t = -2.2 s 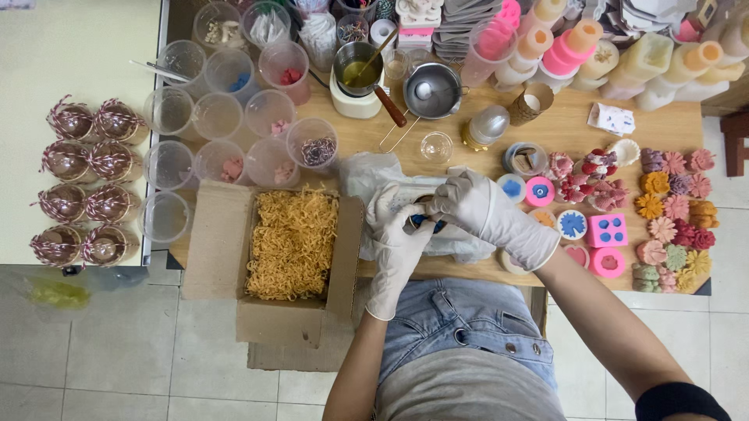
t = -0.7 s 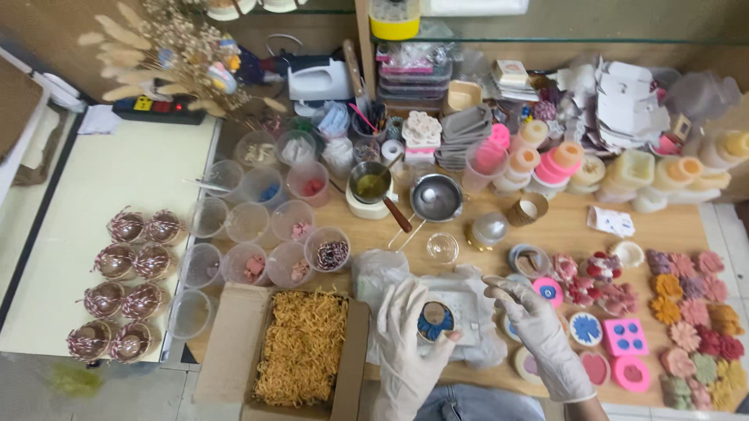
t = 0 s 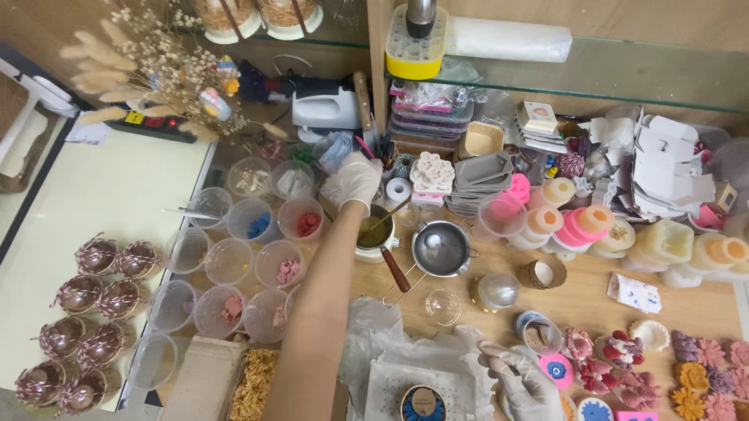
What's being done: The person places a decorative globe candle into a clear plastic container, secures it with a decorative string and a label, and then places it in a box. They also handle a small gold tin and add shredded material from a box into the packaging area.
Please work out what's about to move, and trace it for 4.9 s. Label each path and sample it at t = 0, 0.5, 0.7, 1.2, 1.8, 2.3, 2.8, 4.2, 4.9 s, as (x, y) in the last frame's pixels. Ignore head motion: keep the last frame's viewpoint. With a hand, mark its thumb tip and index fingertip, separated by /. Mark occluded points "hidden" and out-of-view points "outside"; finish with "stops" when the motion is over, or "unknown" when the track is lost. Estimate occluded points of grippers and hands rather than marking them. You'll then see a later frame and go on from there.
black scissors: hidden (373, 152) (412, 219) outside outside outside outside outside outside
left hand: (378, 159)/(362, 164) (359, 137)/(359, 143) (416, 256)/(408, 253) outside (437, 413)/(439, 402) (439, 410)/(439, 407) (439, 408)/(439, 407) (439, 408)/(442, 403) (428, 386)/(431, 380)
right hand: (496, 367)/(487, 354) (525, 372)/(515, 354) (562, 387)/(530, 397) outside outside outside/(495, 419) outside/(496, 419) outside/(485, 414) outside/(505, 414)

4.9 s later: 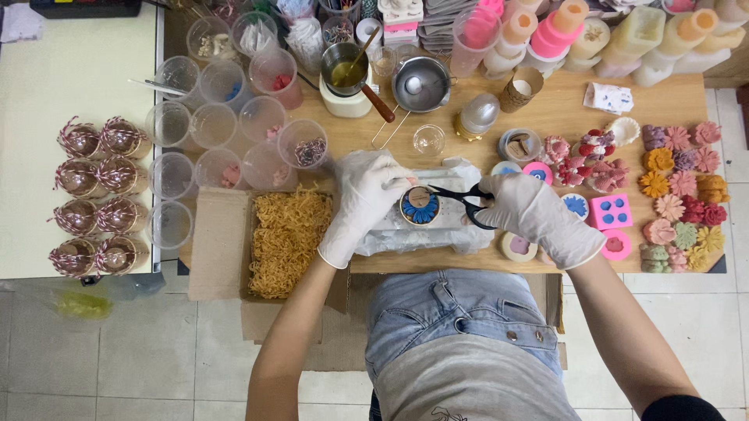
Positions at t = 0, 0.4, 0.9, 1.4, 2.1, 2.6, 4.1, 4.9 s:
small gold tin with blue flower candle: (419, 206) (419, 206) (419, 206) (419, 206) (419, 206) (419, 197) (406, 186) (406, 186)
black scissors: (465, 199) (495, 180) (445, 81) outside outside outside hidden hidden
clear plastic dome cover: (428, 140) (428, 140) (428, 140) (428, 140) (428, 140) (428, 140) (427, 127) (456, 229)
left hand: (410, 185)/(412, 182) (366, 133)/(364, 131) (348, 109)/(349, 106) (358, 192)/(358, 184) (359, 183)/(358, 168) (278, 120)/(301, 79) (388, 220)/(375, 198) (451, 262)/(432, 202)
right hand: (473, 217)/(479, 198) (507, 199)/(508, 182) (467, 105)/(471, 83) outside outside (376, 190)/(376, 154) (434, 132)/(435, 123) (444, 257)/(452, 203)

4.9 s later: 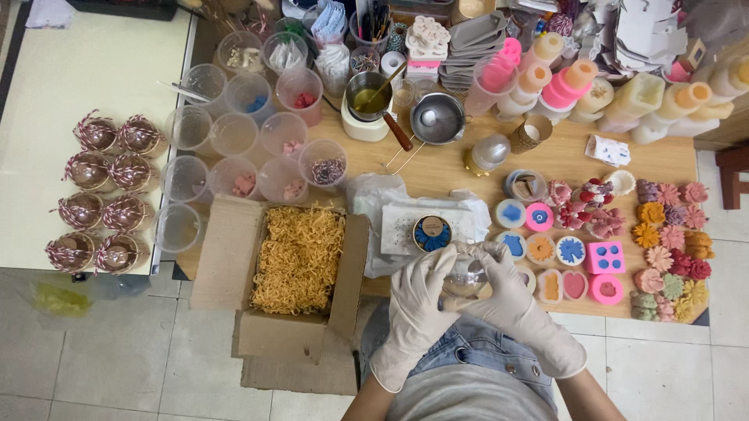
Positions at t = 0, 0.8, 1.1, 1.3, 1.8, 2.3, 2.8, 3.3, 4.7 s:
small gold tin with blue flower candle: (432, 234) (410, 233) (409, 233) (407, 233) (406, 237) (408, 236) (409, 233) stops
clear plastic dome cover: (465, 276) (468, 230) (454, 231) (450, 226) (418, 229) (413, 231) (423, 226) (447, 252) (455, 269)
left hand: (461, 310)/(450, 250) (420, 249)/(388, 211) (421, 248)/(388, 213) (420, 248)/(392, 213) (424, 250)/(399, 212) (427, 253)/(399, 211) (425, 259)/(383, 211) (437, 269)/(432, 259) (443, 296)/(435, 284)
right hand: (453, 303)/(464, 250) (465, 253)/(467, 207) (441, 242)/(443, 209) (445, 244)/(447, 211) (421, 252)/(420, 210) (410, 261)/(404, 213) (422, 254)/(422, 209) (445, 286)/(448, 225) (428, 305)/(436, 247)

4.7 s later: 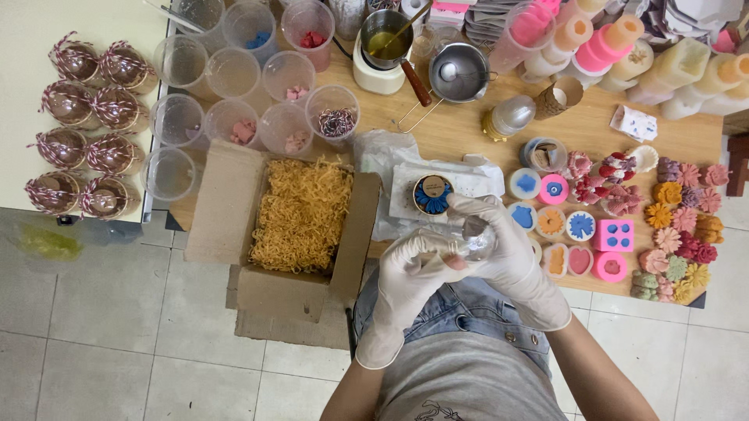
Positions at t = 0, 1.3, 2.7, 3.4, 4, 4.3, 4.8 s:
clear plastic dome cover: (473, 239) (455, 231) (427, 191) stops
left hand: (460, 266)/(454, 253) (447, 248)/(437, 236) (422, 219)/(405, 184) (422, 219)/(411, 191) (422, 222)/(413, 188) (424, 218)/(407, 185) (433, 218)/(412, 178)
right hand: (442, 274)/(457, 213) (430, 261)/(454, 196) (414, 220)/(415, 169) (413, 220)/(418, 174) (415, 219)/(416, 178) (415, 217)/(415, 180) (422, 211)/(420, 174)

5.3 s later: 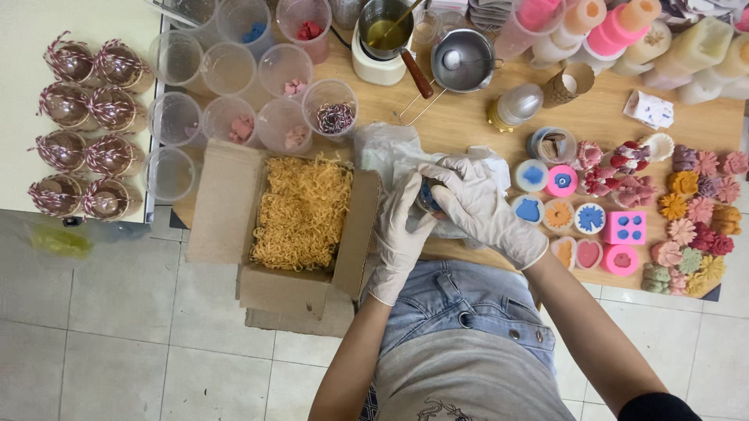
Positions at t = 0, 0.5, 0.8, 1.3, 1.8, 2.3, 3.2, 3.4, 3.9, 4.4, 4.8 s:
red and white twine: hidden hidden hidden hidden hidden (332, 116) (340, 58) (415, 0) (544, 70) (563, 162) (576, 232)
left hand: (436, 215)/(417, 179) (448, 217)/(413, 169) (466, 211)/(435, 153) (464, 216)/(429, 159) (461, 289)/(403, 235) (333, 263)/(282, 240) (313, 116)/(315, 94) (308, 102)/(318, 112) (277, 100)/(284, 104) (370, 223)/(372, 174) (594, 266)/(594, 254)
right hand: (439, 193)/(426, 170) (475, 167)/(461, 155) (464, 189)/(460, 181) (462, 188)/(458, 182) (364, 122)/(364, 114) (332, 103)/(342, 95) outside outside outside (705, 126)/(686, 119) (618, 229)/(608, 219)

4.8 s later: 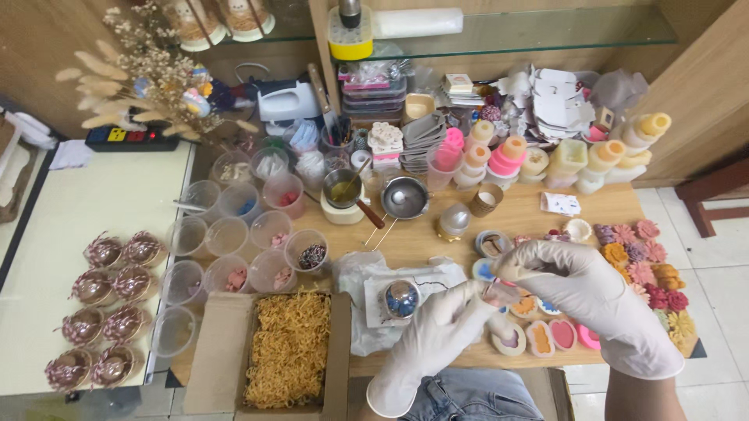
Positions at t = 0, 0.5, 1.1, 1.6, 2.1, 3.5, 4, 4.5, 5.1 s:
red and white twine: (486, 288) (507, 290) (482, 261) (437, 246) (413, 258) (448, 230) (440, 228) (428, 236) (473, 294)
left hand: (496, 304)/(502, 300) (498, 340)/(511, 333) (428, 297)/(435, 318) (358, 285)/(368, 303) (317, 296)/(324, 304) (335, 283)/(339, 294) (325, 272)/(322, 291) (288, 292)/(286, 314) (366, 377)/(371, 360)
right hand: (514, 280)/(508, 275) (530, 270)/(517, 256) (533, 221)/(524, 215) (499, 204)/(507, 205) (496, 216)/(498, 220) (573, 160)/(567, 166) (561, 166)/(560, 168) (543, 180)/(543, 186) (534, 260)/(531, 264)

